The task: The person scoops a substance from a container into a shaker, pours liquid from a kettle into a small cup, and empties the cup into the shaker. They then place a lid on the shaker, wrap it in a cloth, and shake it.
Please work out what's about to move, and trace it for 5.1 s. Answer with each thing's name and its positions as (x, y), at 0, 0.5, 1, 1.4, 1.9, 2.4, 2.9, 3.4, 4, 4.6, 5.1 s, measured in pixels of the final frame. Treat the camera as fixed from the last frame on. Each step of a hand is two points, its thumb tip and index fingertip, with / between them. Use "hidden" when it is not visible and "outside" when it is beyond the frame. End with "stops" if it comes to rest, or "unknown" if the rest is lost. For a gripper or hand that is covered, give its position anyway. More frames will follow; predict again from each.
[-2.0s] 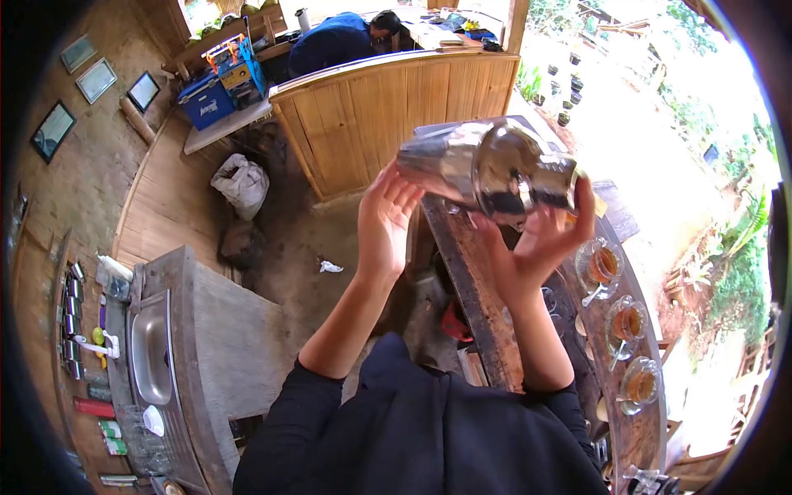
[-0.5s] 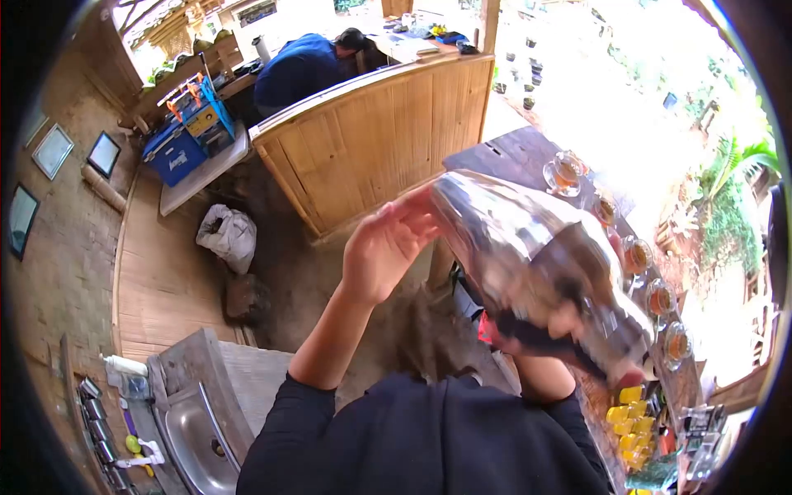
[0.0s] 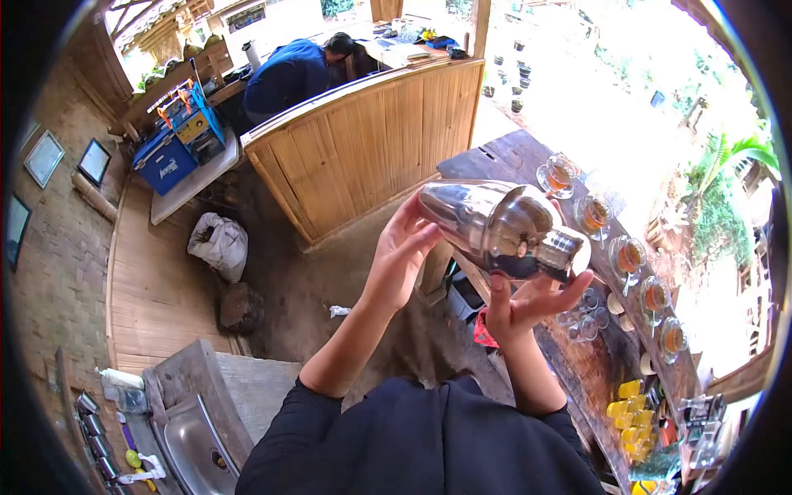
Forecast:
stainless steel cocktail shaker: (501, 228) (505, 249) (454, 237) (485, 275) (551, 315) (639, 450) outside outside hidden hidden hidden
left hand: (432, 220)/(433, 188) (391, 211)/(416, 179) (378, 221)/(412, 203) (369, 226)/(402, 203) (497, 274)/(520, 263) (622, 394)/(632, 395) (615, 473)/(615, 480) (621, 490)/outside outside outside outside
right hand: (479, 273)/(587, 271) (459, 262)/(546, 251) (430, 308)/(506, 261) (452, 309)/(513, 281) (546, 364)/(605, 368) (635, 466)/(665, 489) outside unknown

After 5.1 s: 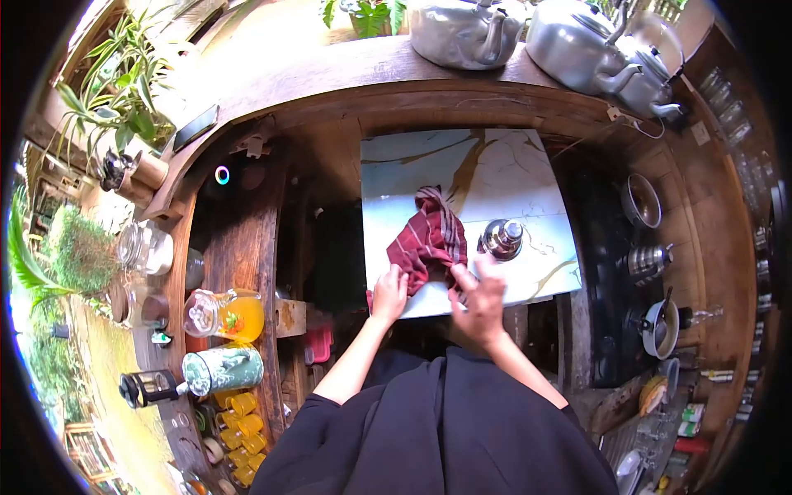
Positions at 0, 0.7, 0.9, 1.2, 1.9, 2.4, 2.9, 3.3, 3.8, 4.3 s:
stainless steel cocktail shaker: (501, 239) (501, 239) (501, 239) (501, 239) (515, 242) (502, 242) (504, 241) (506, 240) (517, 241) (519, 248)
red striped cloth: (428, 243) (390, 244) (428, 203) (493, 199) (495, 234) (489, 237) (490, 237) (493, 237) (502, 239) (500, 240)
left hand: (407, 277)/(403, 275) (372, 243)/(369, 224) (387, 205)/(391, 181) (475, 211)/(471, 196) (508, 269)/(505, 217) (507, 271)/(489, 218) (509, 259)/(497, 225) (509, 260)/(496, 223) (519, 265)/(507, 218) (521, 264)/(509, 223)
right hand: (456, 290)/(469, 257) (432, 230)/(435, 224) (496, 163)/(500, 154) (551, 208)/(551, 192) (514, 268)/(520, 220) (524, 264)/(516, 235) (503, 264)/(507, 219) (504, 261)/(514, 216) (511, 261)/(524, 212) (511, 262)/(524, 219)

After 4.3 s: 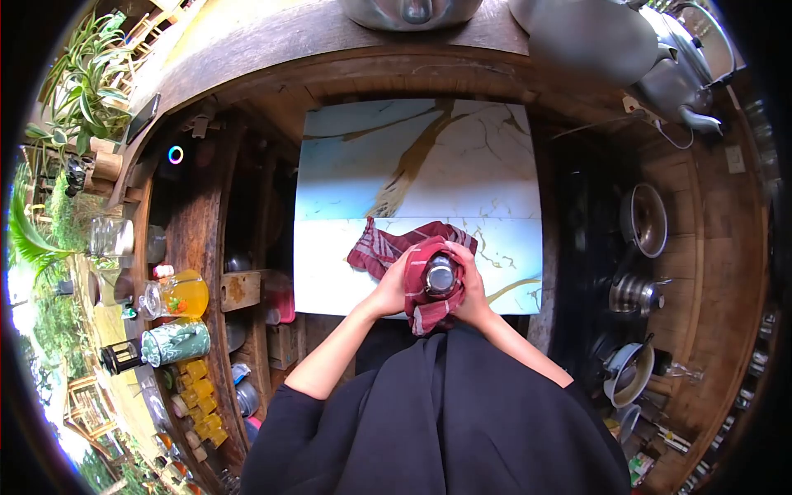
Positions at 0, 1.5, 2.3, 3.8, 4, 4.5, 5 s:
red striped cloth: (415, 264) (405, 268) (388, 260) stops
left hand: (438, 296)/(434, 240) (432, 304)/(422, 258) (450, 304)/(451, 256) (448, 293)/(447, 249) (456, 294)/(456, 249) (455, 292)/(440, 241) (453, 300)/(441, 252)
right hand: (427, 290)/(449, 243) (461, 312)/(467, 255) (441, 244)/(426, 234) (418, 301)/(440, 242) (418, 295)/(445, 231) (422, 292)/(448, 229) (420, 297)/(427, 253)

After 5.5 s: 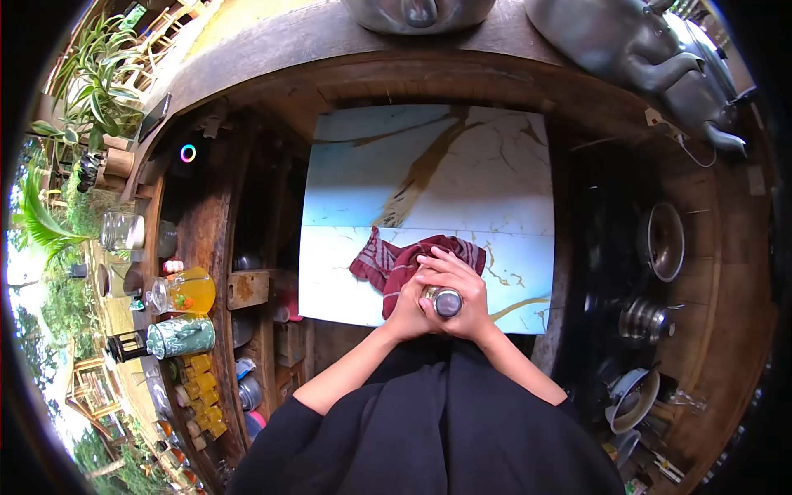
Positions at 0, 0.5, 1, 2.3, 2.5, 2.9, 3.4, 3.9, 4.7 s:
stainless steel cocktail shaker: (443, 301) (444, 296) (452, 304) (419, 307) (343, 343) (221, 397) (202, 427) (182, 433) (171, 473)
left hand: (453, 313)/(443, 267) (453, 318)/(441, 265) (461, 318)/(453, 267) (379, 332)/(349, 282) (313, 350)/(307, 325) (227, 421)/(219, 407) (217, 445)/(214, 436) (206, 451)/(200, 440) outside/(198, 493)
right hand: (426, 301)/(422, 279) (423, 305)/(422, 277) (433, 306)/(431, 275) (417, 328)/(419, 275) (344, 363)/(351, 283) (228, 421)/(214, 356) (215, 451)/(178, 407) (192, 456)/(158, 430) (170, 476)/(147, 465)

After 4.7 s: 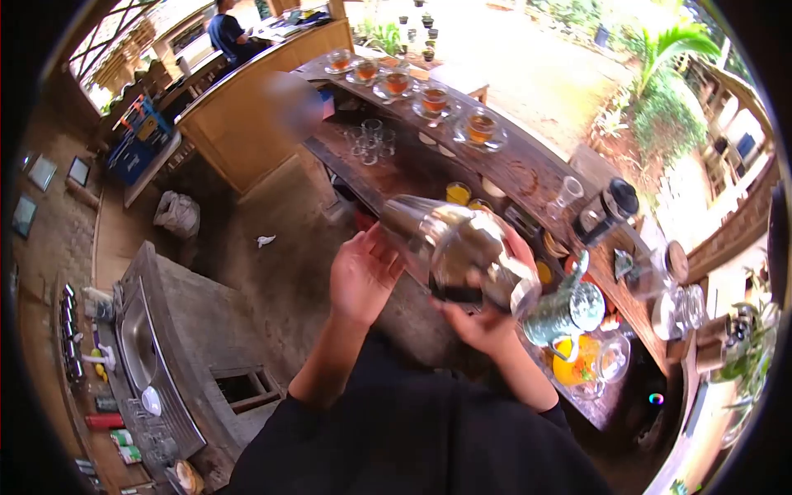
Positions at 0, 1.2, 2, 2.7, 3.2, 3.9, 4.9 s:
stainless steel cocktail shaker: (458, 254) (222, 120) (235, 81) (231, 74) (242, 57) (251, 68) (257, 54)
left hand: (352, 239)/(385, 222) (191, 144)/(207, 127) (215, 93)/(229, 88) (220, 74)/(231, 68) (229, 64)/(246, 58) (266, 59)/(282, 59) (269, 40)/(291, 39)
right hand: (464, 302)/(513, 234) (207, 141)/(235, 100) (232, 82)/(243, 61) (226, 80)/(236, 59) (226, 79)/(246, 54) (238, 79)/(255, 63) (241, 70)/(255, 44)

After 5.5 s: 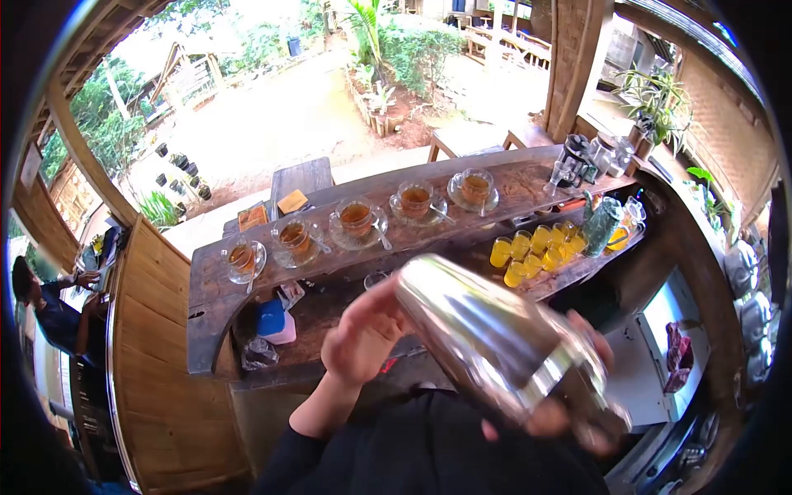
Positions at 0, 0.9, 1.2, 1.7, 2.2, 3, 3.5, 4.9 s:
stainless steel cocktail shaker: (507, 350) (547, 295) (533, 295) (543, 319) (440, 412) (601, 457) (701, 419) (702, 332)
left hand: (340, 325)/(407, 272) (399, 275)/(436, 226) (416, 290)/(442, 229) (412, 340)/(423, 259) (332, 421)/(350, 359) (493, 430)/(531, 382) (670, 391)/(685, 363) (678, 312)/(680, 319)
right hand: (463, 366)/(527, 272) (532, 305)/(555, 233) (504, 299)/(532, 243) (531, 391)/(585, 285) (531, 469)/(515, 361) (589, 485)/(652, 430) (690, 431)/(718, 386) (704, 331)/(723, 331)

